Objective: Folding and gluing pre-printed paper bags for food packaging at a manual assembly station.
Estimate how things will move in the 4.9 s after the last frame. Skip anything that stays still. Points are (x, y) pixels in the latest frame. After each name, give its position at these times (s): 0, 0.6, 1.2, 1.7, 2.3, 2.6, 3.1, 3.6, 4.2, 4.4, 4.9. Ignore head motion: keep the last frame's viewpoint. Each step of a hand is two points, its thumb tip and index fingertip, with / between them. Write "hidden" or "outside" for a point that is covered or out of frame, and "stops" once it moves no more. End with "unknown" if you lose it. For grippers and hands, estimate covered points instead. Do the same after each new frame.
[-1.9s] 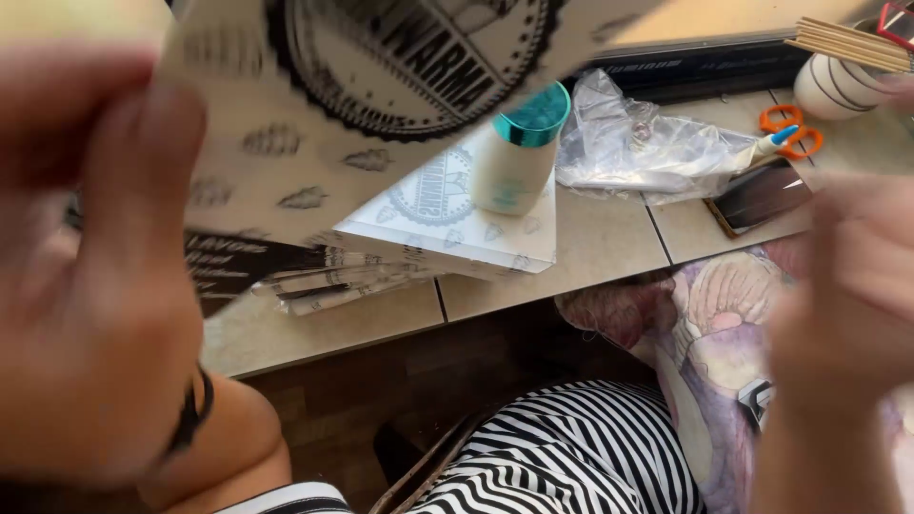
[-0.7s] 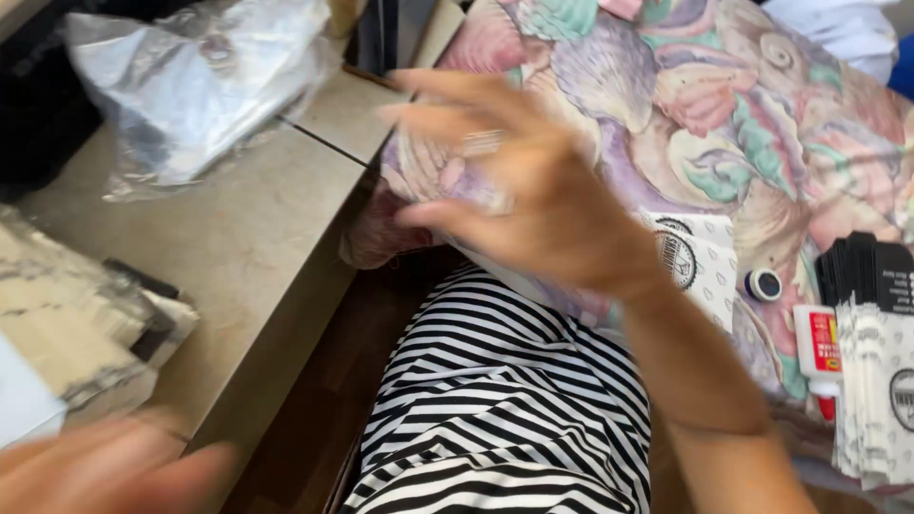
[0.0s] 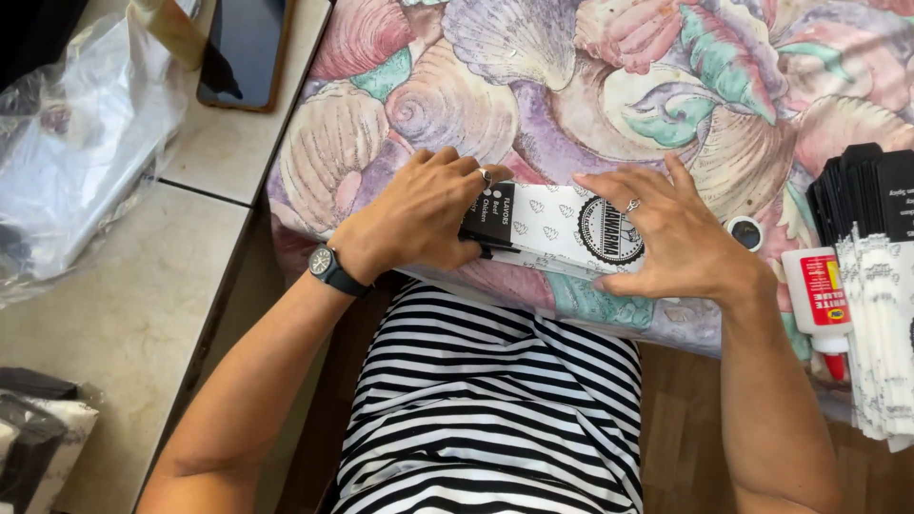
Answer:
left hand: (476, 249)/(505, 170) (468, 273)/(477, 259) (492, 282)/(489, 253) (453, 249)/(438, 233) (499, 276)/(502, 243) (507, 277)/(507, 235) (506, 278)/(508, 237) (509, 278)/(510, 237) (509, 278)/(520, 237) stops
right hand: (599, 291)/(576, 179) (513, 312)/(515, 285) (484, 312)/(512, 257) (586, 318)/(623, 280) (569, 305)/(591, 277) (539, 293)/(561, 258) (528, 291)/(551, 254) (524, 288)/(543, 249) (519, 291)/(532, 243) stops

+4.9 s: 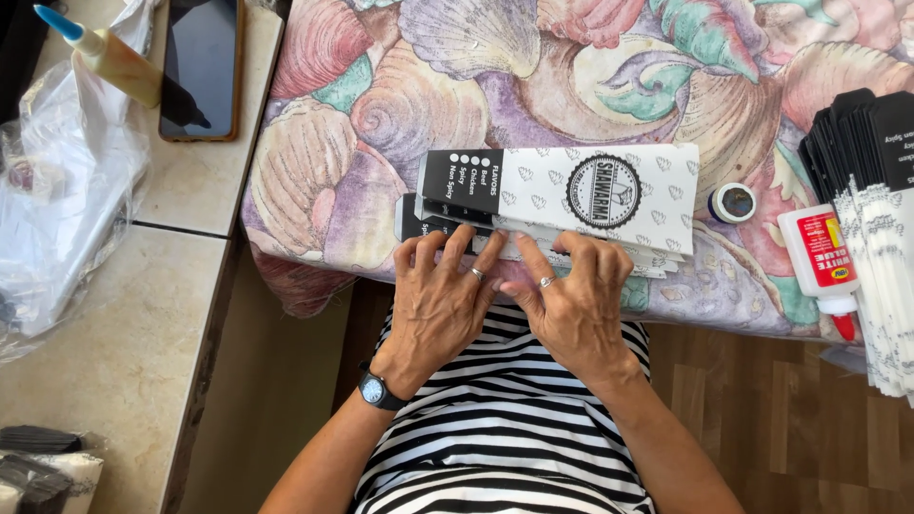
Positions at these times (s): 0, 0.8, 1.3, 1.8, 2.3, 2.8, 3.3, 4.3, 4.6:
left hand: (500, 278)/(503, 233) (503, 279)/(506, 238) (499, 276)/(494, 237) (428, 232)/(406, 216) (497, 272)/(532, 117) (476, 252)/(519, 153) (468, 249)/(475, 178) (469, 240)/(485, 198) (470, 239)/(488, 199)
right hand: (505, 289)/(522, 239) (540, 302)/(562, 247) (624, 298)/(644, 254) (625, 295)/(648, 256) (604, 281)/(635, 129) (604, 285)/(569, 165) (586, 270)/(586, 249) (585, 305)/(600, 279) (496, 309)/(513, 260)

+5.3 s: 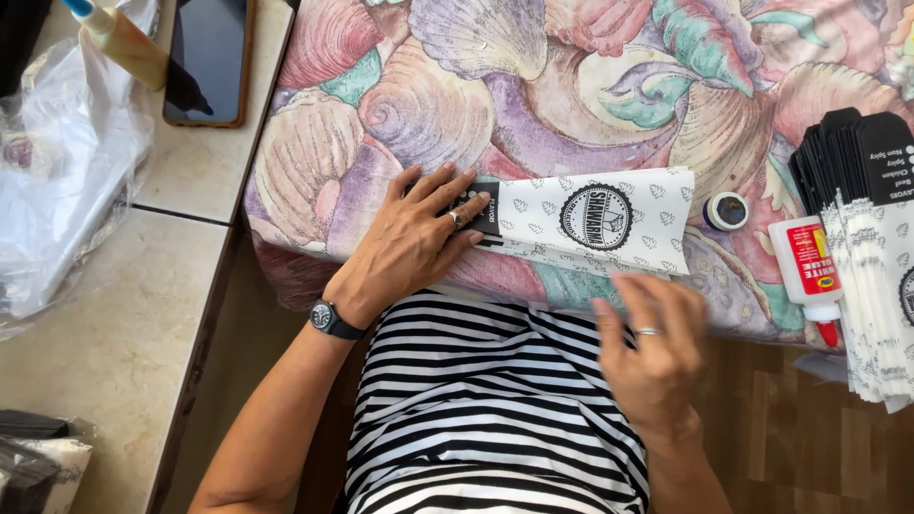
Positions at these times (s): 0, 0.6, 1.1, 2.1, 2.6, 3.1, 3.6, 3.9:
left hand: (478, 234)/(487, 197) (474, 240)/(492, 195) (474, 240)/(490, 196) (476, 250)/(492, 209) (483, 260)/(504, 177) (511, 230)/(521, 175) (507, 241)/(515, 183) (509, 239)/(500, 170)
right hand: (594, 295)/(613, 275) (500, 297)/(511, 255) (497, 297)/(513, 247) (666, 260)/(696, 242) (598, 288)/(567, 175) (562, 264)/(563, 188) (544, 256)/(558, 188) (569, 281)/(631, 180)

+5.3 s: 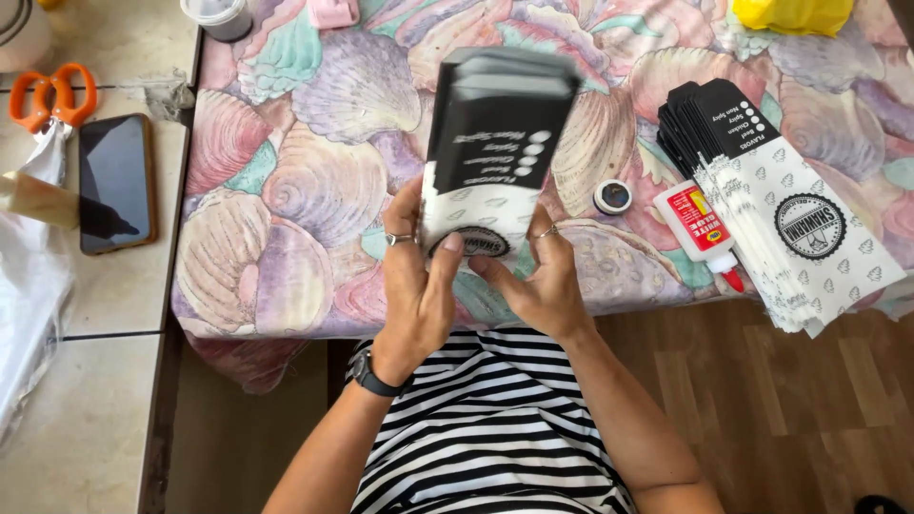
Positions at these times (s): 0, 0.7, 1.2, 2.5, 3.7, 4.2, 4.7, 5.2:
small stack of printed shawarma paper bags: (488, 174) (464, 226) (485, 268) (649, 199) (782, 196) hidden hidden hidden
thick stack of printed shawarma paper bags: (774, 203) (774, 203) (774, 203) (774, 203) (766, 213) (844, 145) (487, 208) (463, 238)
left hand: (450, 240)/(417, 180) (461, 285)/(449, 291) (456, 269)/(460, 228) (552, 269)/(535, 205) (722, 241)/(735, 197) (727, 157)/(749, 110) (445, 274)/(429, 131) (437, 268)/(453, 152)
right hand: (469, 262)/(494, 207) (503, 252)/(504, 231) (494, 250)/(491, 219) (778, 226)/(734, 213) (781, 214)/(794, 201) (847, 162)/(886, 120) (469, 197)/(463, 193) (493, 290)/(450, 144)

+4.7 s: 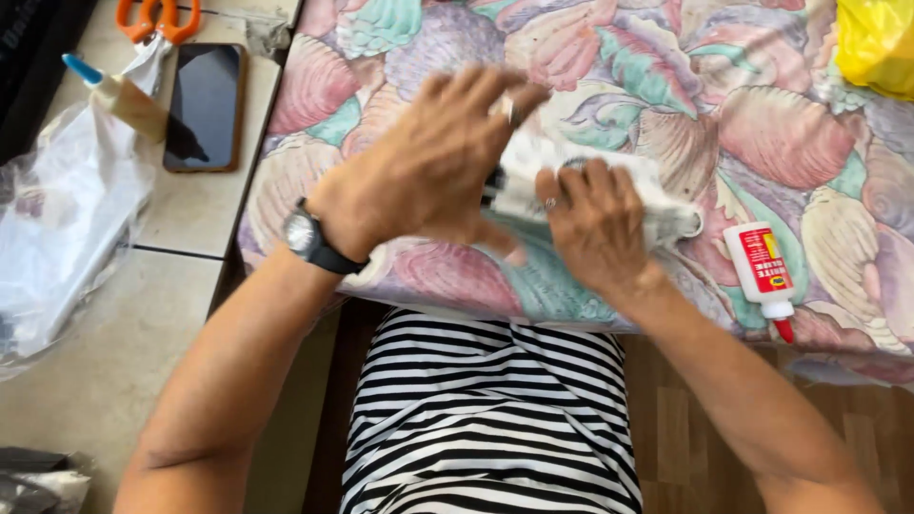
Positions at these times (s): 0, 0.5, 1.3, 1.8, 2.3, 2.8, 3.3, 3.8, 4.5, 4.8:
thick stack of printed shawarma paper bags: (571, 193) (525, 221) (541, 232) (541, 229) (519, 197) (519, 197) (517, 207) (505, 204) (523, 215) (520, 180)
left hand: (519, 248)/(542, 101) (489, 247)/(537, 134) (492, 253)/(517, 175) (495, 234)/(529, 153) (481, 257)/(512, 124) (469, 230)/(509, 129) (517, 266)/(525, 149) (521, 242)/(506, 158) (474, 263)/(489, 161) (473, 219)/(505, 118)
right hand: (552, 178)/(548, 173) (548, 277)/(538, 125) (566, 305)/(535, 161) (581, 222)/(576, 162) (550, 249)/(522, 120) (568, 261)/(526, 138) (564, 270)/(530, 147) (534, 222)/(527, 165) (550, 231)/(552, 158) (565, 174)/(579, 154)

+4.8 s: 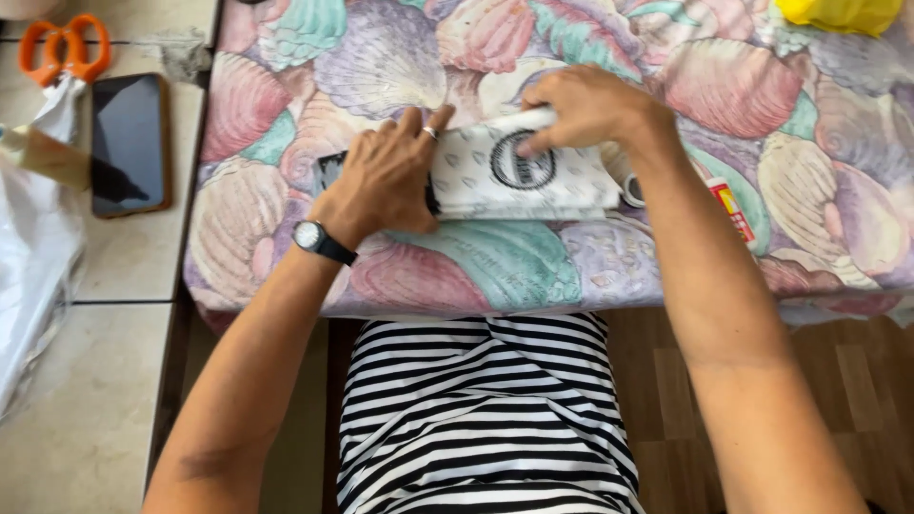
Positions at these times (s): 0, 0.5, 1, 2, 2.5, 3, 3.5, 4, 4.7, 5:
thick stack of printed shawarma paper bags: (474, 174) (475, 161) (475, 161) (479, 157) (473, 116) (458, 121) stops
single printed shawarma paper bag: hidden (477, 141) (504, 253) (504, 252) (504, 252) (506, 250) (502, 250) (509, 245) stops
white glue bottle with red nozzle: (731, 211) (731, 211) (731, 211) (731, 211) (725, 226) (825, 279) (713, 271) (708, 261) (676, 251) (714, 255)
left hand: (432, 221)/(448, 112) (464, 187)/(462, 173) (488, 286)/(482, 268) (437, 218)/(437, 112) (458, 189)/(450, 57) (497, 281)/(491, 257) (501, 273)/(471, 279) (507, 251)/(481, 252) (501, 241)/(475, 250) (499, 239)/(471, 248)
right hand: (522, 160)/(533, 137) (536, 180)/(533, 166) (567, 275)/(564, 260) (633, 180)/(664, 132) (719, 222)/(738, 229) (863, 353)/(889, 269) (692, 277)/(734, 270) (689, 261)/(731, 253) (668, 253)/(702, 245) (705, 254)/(744, 243)

